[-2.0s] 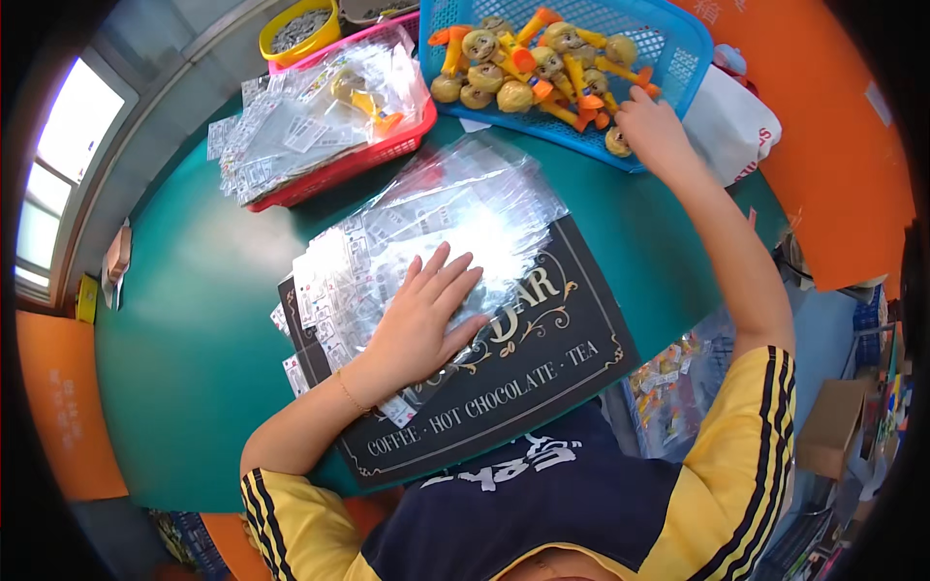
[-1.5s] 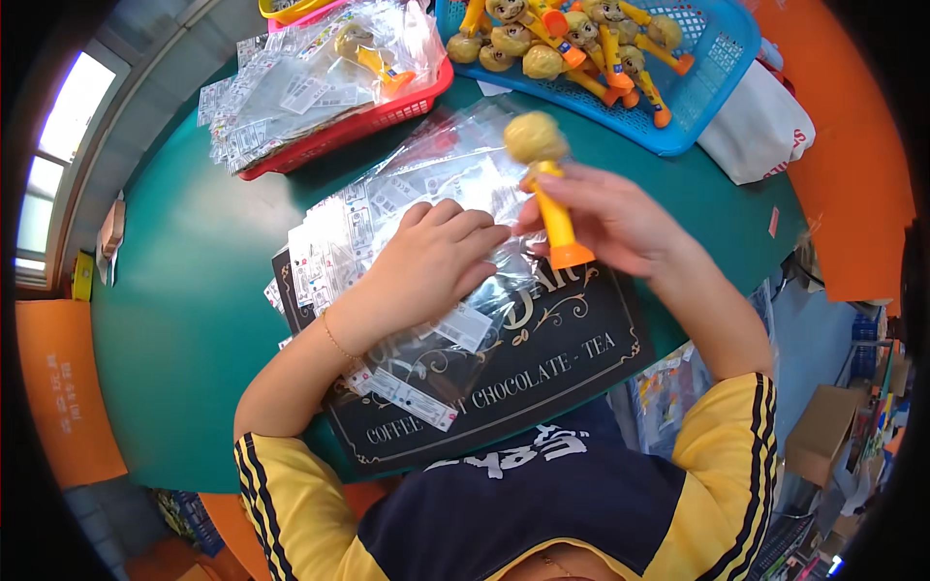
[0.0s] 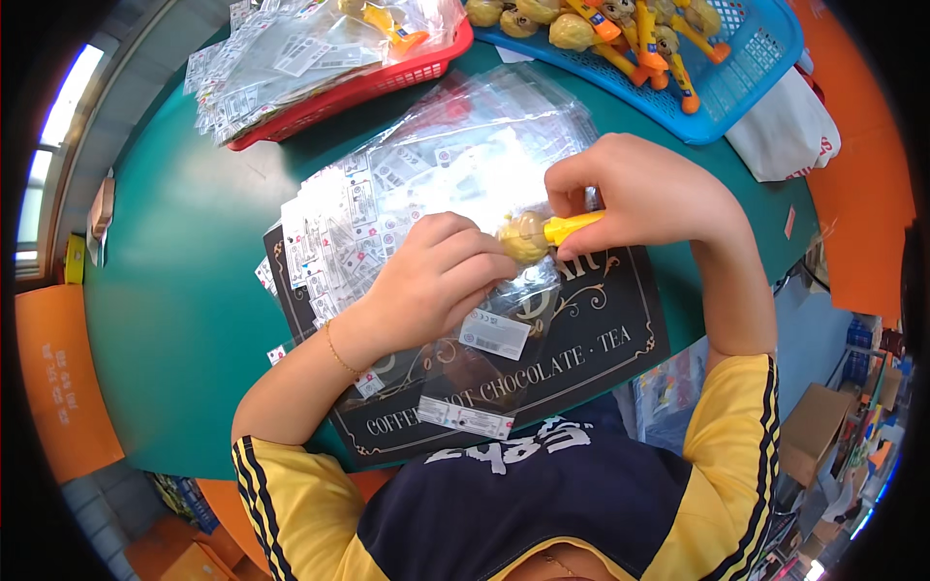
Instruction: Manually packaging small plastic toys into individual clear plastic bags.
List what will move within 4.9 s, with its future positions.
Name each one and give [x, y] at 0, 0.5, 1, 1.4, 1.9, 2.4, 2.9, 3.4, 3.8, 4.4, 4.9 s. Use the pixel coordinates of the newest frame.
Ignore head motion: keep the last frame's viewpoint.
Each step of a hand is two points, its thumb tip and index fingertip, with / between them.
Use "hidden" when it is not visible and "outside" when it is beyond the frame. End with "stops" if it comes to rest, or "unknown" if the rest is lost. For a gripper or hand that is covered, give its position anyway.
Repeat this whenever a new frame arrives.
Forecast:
yellow doll-head toy with orange base: [559, 231] [549, 217] [560, 232] [544, 242] [534, 259] [542, 212] [532, 207] [528, 215] [528, 197] [526, 188] [515, 203]
clear plastic bag with label: [488, 349] [479, 348] [478, 351] [465, 351] [469, 353] [465, 352] [461, 352] [463, 350] [472, 352] [490, 348] [498, 330]
left hand: [491, 285]/[511, 271] [500, 282]/[506, 255] [508, 287]/[480, 204] [479, 231]/[482, 210] [468, 224]/[485, 199] [460, 218]/[471, 182] [464, 227]/[469, 185] [468, 273]/[473, 235] [467, 276]/[473, 255] [479, 290]/[486, 279] [496, 285]/[495, 256]
right hand: [581, 250]/[575, 211] [574, 237]/[565, 205] [590, 245]/[585, 220] [570, 262]/[580, 243] [557, 258]/[544, 225] [564, 201]/[538, 159] [539, 162]/[519, 147] [518, 174]/[508, 171] [524, 157]/[516, 162] [528, 152]/[525, 147] [519, 168]/[512, 154]

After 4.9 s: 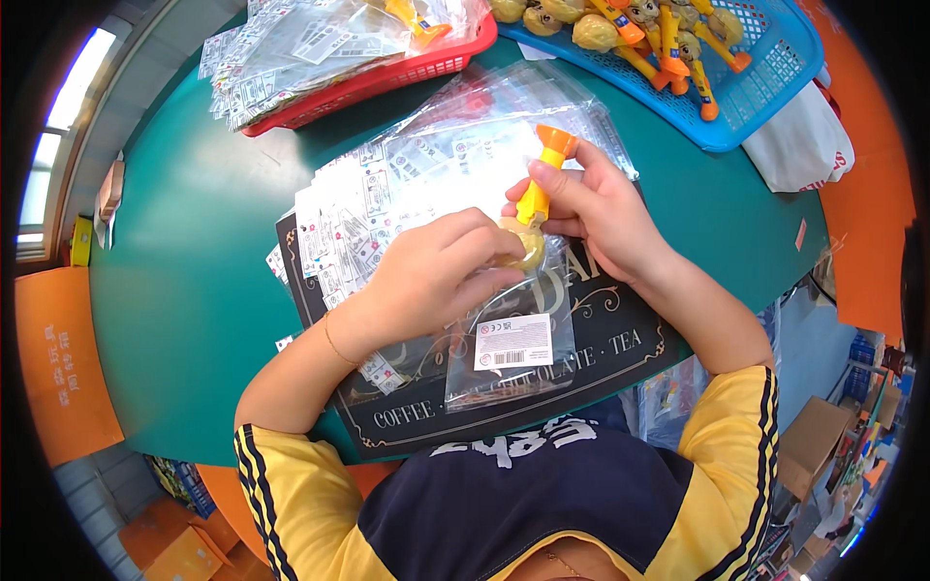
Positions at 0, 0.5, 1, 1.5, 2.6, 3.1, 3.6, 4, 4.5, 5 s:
yellow doll-head toy with orange base: [535, 200] [534, 209] [536, 211] [535, 213] [475, 304] [494, 330] [476, 336] [498, 328] [490, 351] [490, 352]
clear plastic bag with label: [511, 327] [515, 332] [487, 348] [501, 344] [458, 347] [485, 348] [468, 344] [494, 342] [482, 361] [481, 362]
left hand: [511, 282]/[513, 253] [509, 279]/[476, 207] [496, 226]/[486, 193] [488, 222]/[481, 187] [457, 204]/[466, 180] [461, 202]/[473, 179] [467, 205]/[489, 198] [466, 208]/[486, 203] [502, 229]/[519, 223] [501, 235]/[522, 229]
right hand: [541, 165]/[533, 151] [525, 208]/[539, 119] [528, 208]/[549, 136] [531, 190]/[562, 149] [532, 292]/[517, 247] [548, 271]/[529, 263] [547, 270]/[528, 277] [546, 243]/[521, 247] [555, 306]/[534, 272] [540, 322]/[513, 295]

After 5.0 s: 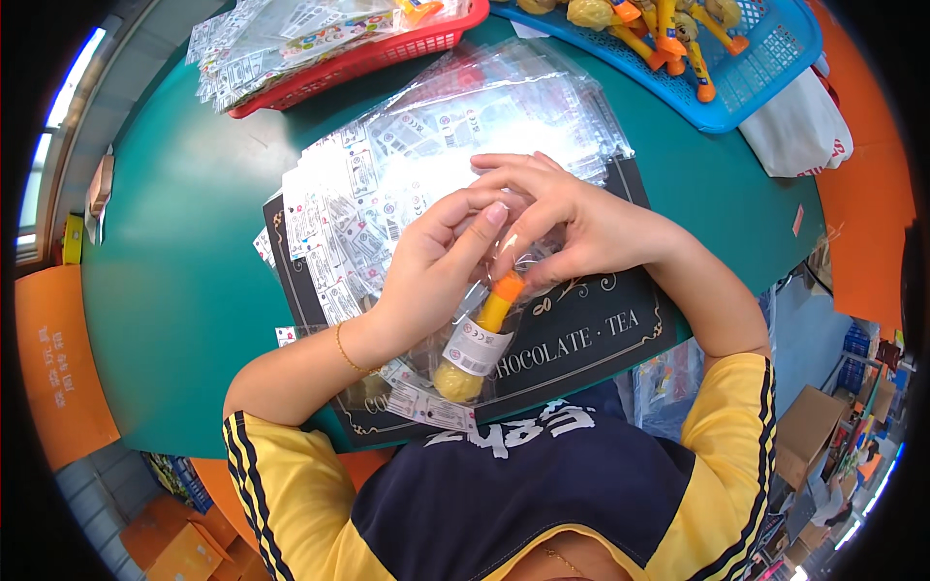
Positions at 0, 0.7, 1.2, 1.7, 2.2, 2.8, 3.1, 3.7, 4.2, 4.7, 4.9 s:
yellow doll-head toy with orange base: [482, 333] [480, 317] [504, 304] [499, 317] [503, 315] [500, 302] [513, 313] [514, 320] [512, 320] [524, 277] [526, 281]
clear plastic bag with label: [474, 343] [468, 329] [493, 315] [484, 329] [491, 328] [491, 315] [507, 325] [509, 330] [506, 329] [521, 293] [523, 296]
left hand: [493, 211]/[514, 205] [459, 187]/[478, 181] [475, 197]/[486, 176] [490, 196]/[493, 183] [485, 187]/[485, 178] [474, 195]/[473, 190] [481, 205]/[483, 177] [489, 210]/[500, 196] [487, 209]/[499, 200] [443, 171]/[458, 172] [441, 172]/[455, 170]
right hand: [534, 301]/[506, 273] [552, 231]/[535, 223] [544, 215]/[548, 205] [537, 235]/[532, 220] [539, 221]/[528, 213] [546, 204]/[533, 200] [526, 195]/[522, 174] [526, 217]/[508, 186] [530, 192]/[530, 180] [750, 256]/[752, 253] [678, 394]/[680, 390]

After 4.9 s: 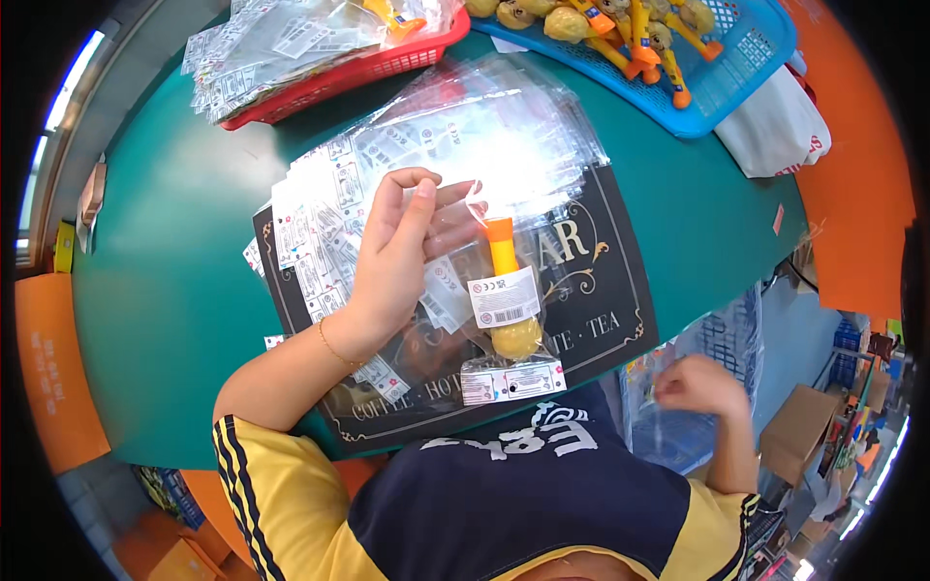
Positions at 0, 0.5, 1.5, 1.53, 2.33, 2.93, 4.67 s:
yellow doll-head toy with orange base: [507, 288] [504, 289] [499, 274] stops
clear plastic bag with label: [504, 302] [501, 305] [501, 291] [502, 291] [496, 283] stops
left hand: [424, 185]/[437, 183] [421, 184]/[434, 181] [455, 215]/[451, 201] [458, 218]/[451, 205] [435, 203]/[432, 204] [433, 212]/[421, 190] [444, 207]/[455, 196]
right hand: [665, 396]/[667, 392] [652, 411]/[647, 406] [524, 204]/[521, 200] [524, 206]/[521, 202] [530, 191]/[535, 188] [519, 200]/[518, 202] [520, 196]/[502, 195]

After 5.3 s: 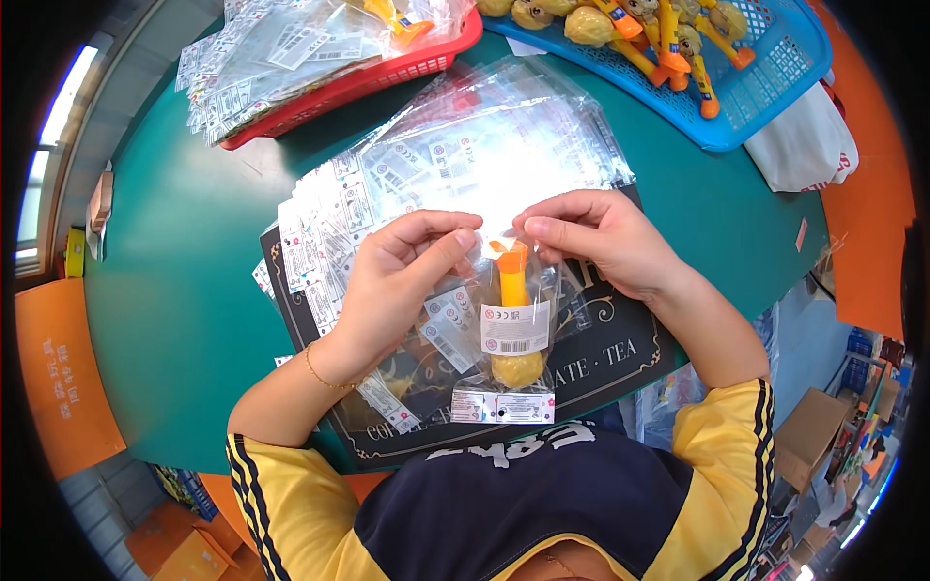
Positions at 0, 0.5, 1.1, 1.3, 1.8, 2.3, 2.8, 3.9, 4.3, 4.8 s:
yellow doll-head toy with orange base: [514, 312] [506, 307] [508, 308] [508, 306] [501, 296] [502, 290] [493, 289] [516, 305] [523, 307] [505, 323]
clear plastic bag with label: [511, 327] [504, 320] [505, 321] [506, 318] [498, 310] [498, 306] [489, 303] [502, 319] [509, 318] [491, 332]
left hand: [465, 238]/[475, 223] [445, 232]/[455, 224] [450, 240]/[457, 249] [449, 233]/[457, 238] [446, 228]/[456, 216] [471, 251]/[443, 179] [446, 229]/[429, 194] [485, 258]/[469, 211] [501, 276]/[507, 251] [504, 266]/[509, 256]
right hand: [534, 230]/[515, 222] [550, 233]/[527, 222] [568, 241]/[551, 253] [570, 240]/[553, 250] [560, 232]/[547, 241] [559, 254]/[553, 237] [561, 251]/[561, 237] [517, 245]/[507, 214] [522, 228]/[524, 224] [511, 246]/[514, 235]

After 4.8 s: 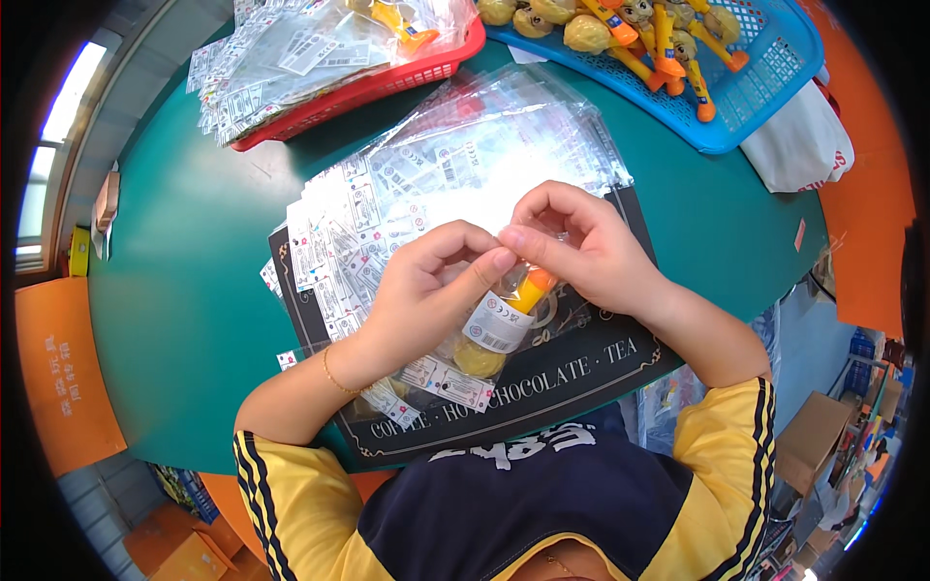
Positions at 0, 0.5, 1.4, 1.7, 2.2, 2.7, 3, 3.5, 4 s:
yellow doll-head toy with orange base: [507, 317] [681, 271] [752, 289] [752, 289] [752, 289] hidden hidden hidden hidden
clear plastic bag with label: [494, 325] [670, 285] [747, 291] [747, 291] [747, 291] hidden hidden hidden hidden
yellow doll-head toy with orange base: [665, 33] [665, 33] [665, 33] [665, 33] [665, 33] [665, 23] [689, 80] [573, 247] [576, 239]
clear plastic bag with label: [439, 330] [439, 330] [437, 339] [480, 375] [491, 364] [485, 373] [476, 363] stops
left hand: [507, 263]/[512, 255] [483, 246]/[493, 219] [466, 196]/[473, 177] [495, 347]/[524, 313] [502, 333]/[524, 301] [517, 313]/[528, 273] [512, 310]/[516, 274] [503, 303]/[500, 289] [504, 306]/[510, 272]
right hand: [513, 244]/[516, 234] [689, 235]/[679, 197] [511, 353]/[495, 333] [558, 312]/[551, 298] [740, 227]/[751, 217] [661, 49]/[683, 39] [690, 101]/[681, 84] [582, 219]/[580, 210] [573, 203]/[570, 196]

